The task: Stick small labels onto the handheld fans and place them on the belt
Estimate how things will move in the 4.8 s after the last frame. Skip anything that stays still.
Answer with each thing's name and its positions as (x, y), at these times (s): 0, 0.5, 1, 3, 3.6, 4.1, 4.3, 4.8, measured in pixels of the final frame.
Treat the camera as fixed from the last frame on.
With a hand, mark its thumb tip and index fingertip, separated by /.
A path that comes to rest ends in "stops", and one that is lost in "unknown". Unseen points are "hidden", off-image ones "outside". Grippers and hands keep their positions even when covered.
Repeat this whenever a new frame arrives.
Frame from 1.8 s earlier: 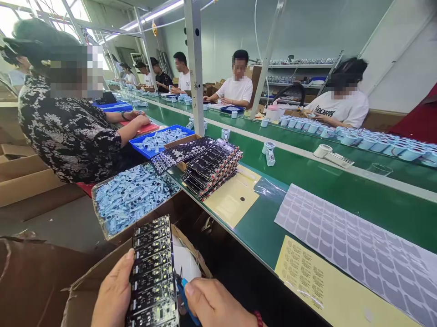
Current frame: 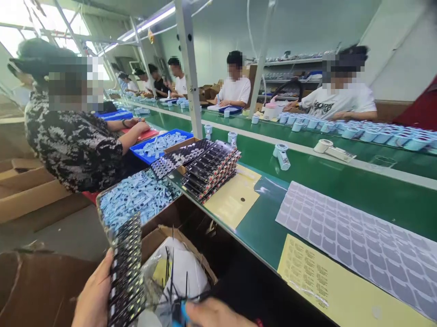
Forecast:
black circuit board panel: hidden hidden (232, 152) (304, 132) stops
blue-handled cutters: (180, 311) hidden hidden (256, 195) stops
light blue handheld fan: (281, 156) (281, 156) (281, 156) hidden (281, 224) (280, 227) stops

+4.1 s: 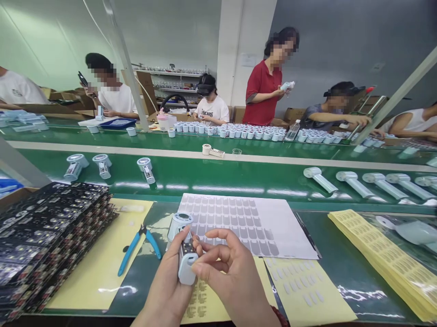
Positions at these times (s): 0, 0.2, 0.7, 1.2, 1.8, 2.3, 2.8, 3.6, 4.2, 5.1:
light blue handheld fan: (185, 247) (185, 247) (184, 250) (185, 248) (184, 254) (178, 270) (178, 268) (198, 229) (209, 205) (220, 172)
light blue handheld fan: (146, 170) (146, 170) (146, 170) (146, 170) (146, 170) (146, 170) (146, 170) (146, 170) (146, 170) (183, 170)
left hand: (191, 231)/(190, 234) (191, 231)/(190, 234) (192, 233)/(192, 236) (191, 234)/(191, 236) (193, 251)/(195, 247) (195, 268)/(193, 253) (195, 266)/(193, 251) unknown
right hand: (194, 270)/(203, 241) (193, 268)/(203, 240) (193, 271)/(203, 245) (192, 273)/(199, 247) (233, 258)/(231, 242) (231, 276)/(228, 283) (210, 272)/(210, 276) (203, 264)/(205, 269) (273, 232)/(269, 218) (271, 231)/(268, 219)

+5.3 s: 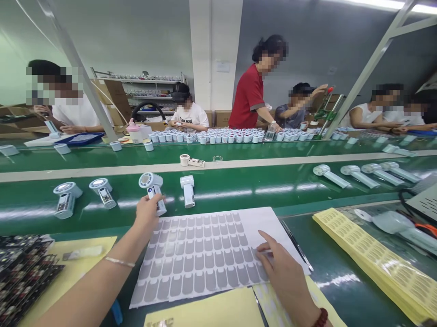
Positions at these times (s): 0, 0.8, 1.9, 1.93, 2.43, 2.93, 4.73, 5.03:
light blue handheld fan: (154, 201) outside outside outside outside (166, 301) (187, 199) (187, 199)
light blue handheld fan: (103, 193) (103, 193) (103, 193) (103, 193) (103, 193) (103, 193) (151, 186) (161, 248)
right hand: (262, 251)/(259, 235) outside/(170, 306) (182, 317)/(187, 302) (185, 319)/(187, 314) outside outside (268, 268)/(262, 255) (263, 274)/(264, 254)

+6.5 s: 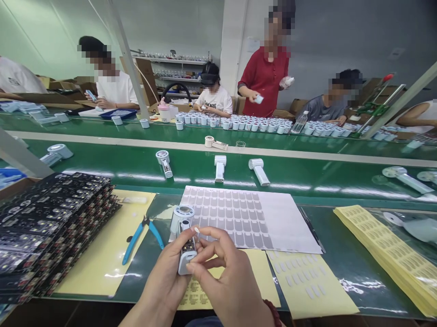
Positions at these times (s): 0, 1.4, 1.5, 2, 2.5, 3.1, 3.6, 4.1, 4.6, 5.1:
light blue handheld fan: (186, 241) (193, 239) (197, 237) (204, 228) (212, 216) (231, 186) (219, 163) (223, 166) stops
light blue handheld fan: (165, 163) (165, 163) (165, 163) (165, 163) (165, 163) (165, 163) (165, 163) (203, 152) (199, 209) (187, 244)
left hand: (196, 230)/(194, 232) (195, 234)/(194, 232) (195, 230)/(193, 224) (199, 225)/(196, 215) (211, 227)/(208, 211) (218, 190)/(223, 190) (212, 161)/(208, 159) (197, 159)/(193, 159) (191, 212)/(196, 209) (191, 229)/(192, 229)
right hand: (193, 268)/(194, 233) (212, 266)/(215, 272) (207, 262)/(210, 266) (207, 250)/(209, 255) (214, 236)/(221, 225) (233, 219)/(246, 189) (259, 196)/(253, 185) (257, 195)/(255, 183) (232, 221)/(238, 199) (194, 268)/(202, 230)

